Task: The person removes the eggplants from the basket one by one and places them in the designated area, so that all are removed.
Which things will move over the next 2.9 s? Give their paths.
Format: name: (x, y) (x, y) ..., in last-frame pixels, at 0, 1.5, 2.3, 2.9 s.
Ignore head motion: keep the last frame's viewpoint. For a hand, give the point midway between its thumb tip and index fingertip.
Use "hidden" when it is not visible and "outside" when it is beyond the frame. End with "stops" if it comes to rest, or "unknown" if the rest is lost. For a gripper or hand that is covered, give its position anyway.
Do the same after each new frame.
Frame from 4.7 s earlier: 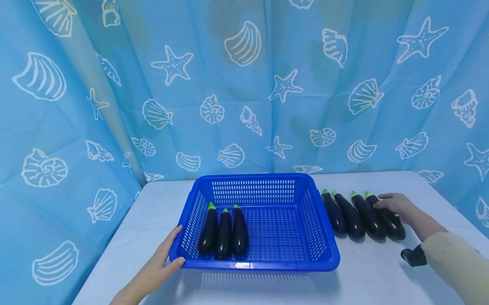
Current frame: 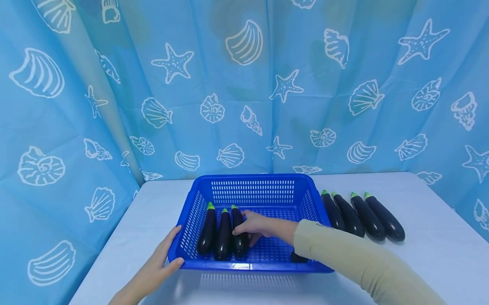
dark purple eggplant with green stem: (239, 231) (251, 209) (272, 195) (296, 187)
right hand: (241, 222) (255, 198) (275, 184) (298, 177)

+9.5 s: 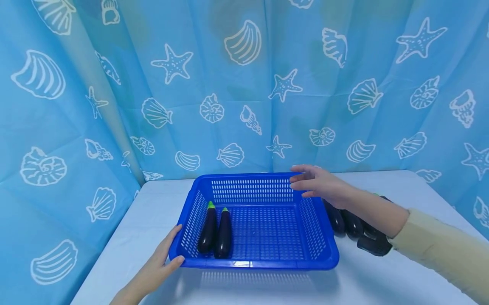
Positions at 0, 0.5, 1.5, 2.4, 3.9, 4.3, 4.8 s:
dark purple eggplant with green stem: (224, 234) (224, 234) (224, 234) (224, 234) (228, 226) (236, 210) (257, 197)
right hand: (292, 176) (265, 184) (235, 205) (226, 220) (230, 213) (239, 197) (259, 182)

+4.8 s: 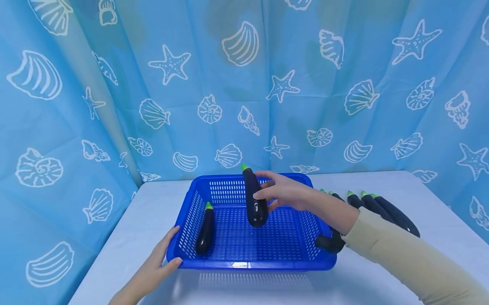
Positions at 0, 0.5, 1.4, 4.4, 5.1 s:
dark purple eggplant with green stem: (254, 197) (292, 187) (379, 177) (413, 219) (413, 219)
right hand: (257, 182) (296, 173) (381, 166) (409, 185) (332, 164)

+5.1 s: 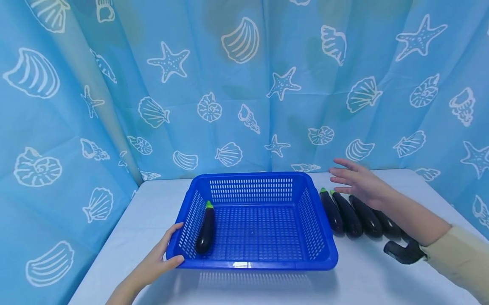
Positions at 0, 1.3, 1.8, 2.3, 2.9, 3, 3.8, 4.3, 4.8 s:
dark purple eggplant with green stem: (206, 229) (206, 229) (206, 229) (206, 229) (204, 235) (204, 234) (210, 227) (230, 222) (256, 221)
right hand: (334, 163) (235, 194) (222, 206) (215, 215) (210, 226) (210, 226) (215, 217) (234, 209) (258, 206)

